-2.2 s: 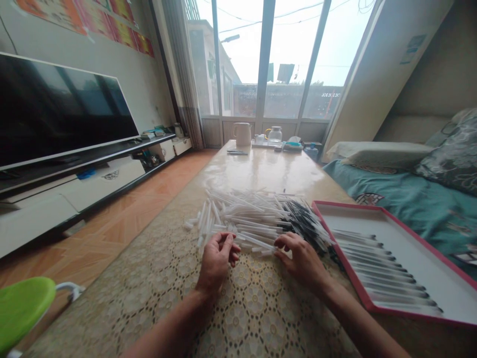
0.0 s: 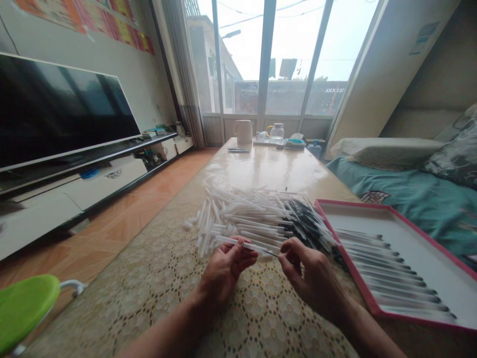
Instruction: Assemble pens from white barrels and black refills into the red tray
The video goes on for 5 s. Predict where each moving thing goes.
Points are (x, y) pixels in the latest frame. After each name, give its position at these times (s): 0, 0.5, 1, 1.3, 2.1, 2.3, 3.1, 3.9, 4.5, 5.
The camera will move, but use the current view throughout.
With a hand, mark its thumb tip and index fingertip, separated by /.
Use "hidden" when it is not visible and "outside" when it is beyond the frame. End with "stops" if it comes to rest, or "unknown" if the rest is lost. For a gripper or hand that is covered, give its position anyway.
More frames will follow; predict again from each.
white pen barrel: (237, 243) (239, 238) (242, 243) (243, 245) (246, 248) (249, 249) (249, 249) (249, 248) (251, 249) (257, 247)
left hand: (246, 243)/(248, 244) (237, 239)/(242, 237) (242, 243)/(246, 242) (246, 243)/(250, 243) (250, 245)/(254, 246) (251, 246)/(256, 247) (252, 245)/(256, 248) (252, 245)/(255, 247) (252, 247)/(257, 249) (247, 242)/(249, 243)
right hand: (281, 257)/(284, 259) (306, 236)/(305, 240) (301, 245)/(303, 247) (281, 248)/(282, 249) (276, 252)/(276, 255) (278, 249)/(279, 266) (277, 253)/(280, 272) (275, 253)/(275, 263) (277, 253)/(279, 269) (284, 250)/(288, 266)

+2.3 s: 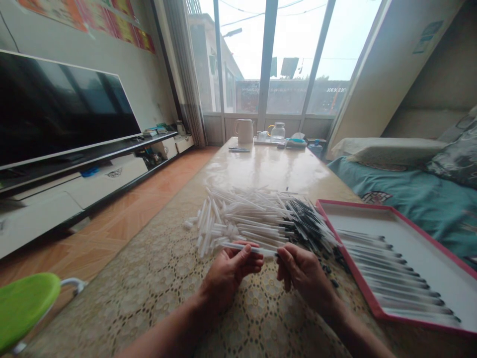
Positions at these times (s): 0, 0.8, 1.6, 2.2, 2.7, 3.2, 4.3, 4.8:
white pen barrel: (250, 250) (249, 249) (250, 249) (251, 250) (257, 247) (266, 245) (272, 242) (275, 241)
left hand: (252, 246)/(257, 247) (252, 245)/(257, 248) (252, 246)/(256, 247) (252, 247)/(257, 249) (248, 242)/(250, 243) (238, 243)/(241, 236) (240, 242)/(239, 239) (247, 248)/(247, 244)
right hand: (279, 249)/(280, 267) (278, 253)/(281, 272) (276, 253)/(276, 263) (278, 254)/(279, 269) (285, 250)/(288, 266) (280, 255)/(275, 256) (284, 253)/(280, 252) (289, 254)/(283, 250)

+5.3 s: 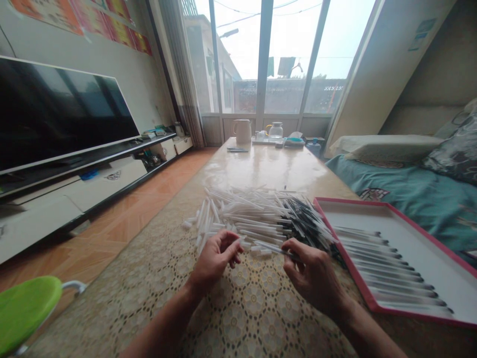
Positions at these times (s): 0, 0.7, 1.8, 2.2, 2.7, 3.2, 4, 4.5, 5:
white pen barrel: (273, 248) (260, 253) (268, 250) (348, 213) (353, 235) stops
white pen cap: (240, 240) (245, 251) hidden hidden hidden hidden hidden hidden hidden
white pen barrel: hidden hidden hidden hidden hidden (260, 241) (245, 245) (241, 242) (233, 238)
black pen refill: hidden hidden hidden hidden hidden hidden (310, 220) (314, 222) (268, 240)
left hand: (244, 243)/(242, 241) (251, 246)/(248, 260) (255, 248)/(254, 244) (253, 244)/(253, 245) (246, 239)/(247, 243) (243, 239)/(242, 245) (249, 242)/(252, 244) (240, 239)/(242, 241) (230, 236)/(235, 238)
right hand: (287, 259)/(283, 258) (279, 261)/(276, 263) (280, 254)/(279, 261) (361, 220)/(355, 218) (359, 232)/(354, 229) (282, 249)/(276, 249) (309, 233)/(307, 229) (315, 231)/(313, 230) (289, 249)/(285, 250)

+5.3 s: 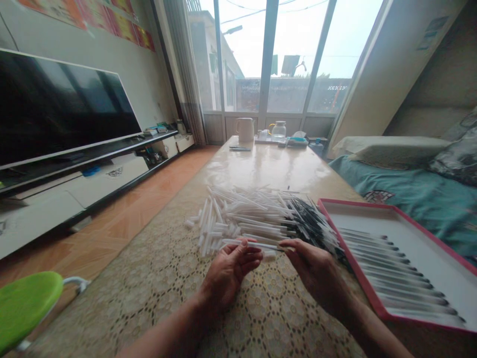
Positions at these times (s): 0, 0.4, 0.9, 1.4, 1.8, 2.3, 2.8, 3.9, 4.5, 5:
white pen barrel: (246, 244) (243, 238) (247, 242) (248, 244) (251, 246) (252, 248) (252, 248) (252, 248) (253, 247) (261, 247)
right hand: (287, 253)/(279, 248) (310, 235)/(303, 237) (294, 243)/(292, 241) (284, 249)/(280, 244) (277, 254)/(278, 250) (279, 250)/(279, 264) (280, 251)/(282, 270) (280, 252)/(281, 265) (279, 253)/(279, 262) (289, 246)/(293, 270)

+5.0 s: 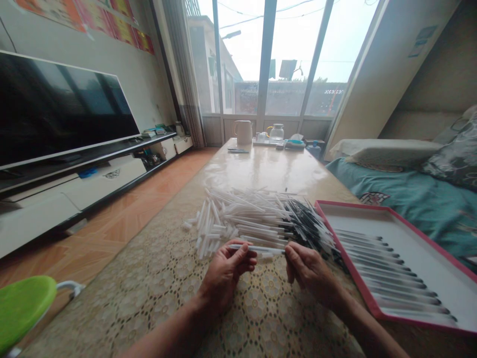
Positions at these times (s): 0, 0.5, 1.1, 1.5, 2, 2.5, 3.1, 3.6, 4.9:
white pen barrel: (259, 249) (269, 243) (274, 240) (273, 246) (268, 251) (264, 257) (265, 266) (323, 217) (356, 231)
white pen cap: (256, 251) (256, 251) (253, 260) (246, 247) (248, 250) hidden hidden hidden hidden
left hand: (249, 246)/(250, 246) (257, 256)/(256, 236) (253, 265)/(260, 248) (247, 244)/(247, 242) (250, 246)/(253, 249) (256, 252)/(256, 254) (258, 259)/(257, 265) (252, 246)/(251, 240) (248, 241)/(246, 242)
right hand: (286, 247)/(290, 271) (286, 250)/(279, 249) (291, 248)/(285, 246) (293, 253)/(288, 252) (286, 256)/(282, 258) (276, 265)/(274, 270) (271, 271)/(273, 291) (330, 224)/(322, 219) (288, 236)/(283, 233)

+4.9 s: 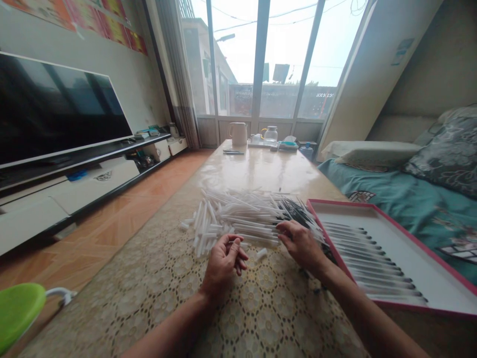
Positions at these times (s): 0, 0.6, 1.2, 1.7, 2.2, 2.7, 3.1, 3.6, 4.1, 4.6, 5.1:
white pen barrel: (261, 229) (244, 241) (240, 242) (229, 238) (241, 242) (238, 237) (242, 241) (242, 242) stops
black pen refill: hidden hidden (306, 218) (266, 242) (267, 249) hidden hidden hidden hidden hidden hidden
black pen tip: hidden hidden hidden hidden hidden hidden hidden (275, 239) (269, 245) stops
left hand: (244, 239)/(242, 241) (250, 245)/(252, 239) (242, 239)/(246, 241) (229, 235)/(232, 236) (244, 242)/(248, 243) (234, 240)/(238, 236) (240, 241)/(244, 240) (243, 242)/(247, 241) (245, 242)/(249, 242) stops
right hand: (282, 234)/(277, 231) (269, 243)/(268, 246) (311, 233)/(310, 233) (281, 251)/(282, 254) (273, 252)/(271, 249) (301, 234)/(301, 237) (293, 241)/(287, 243) (277, 239)/(274, 238) (270, 248)/(269, 248) (269, 247)/(270, 250) (270, 248)/(270, 256)

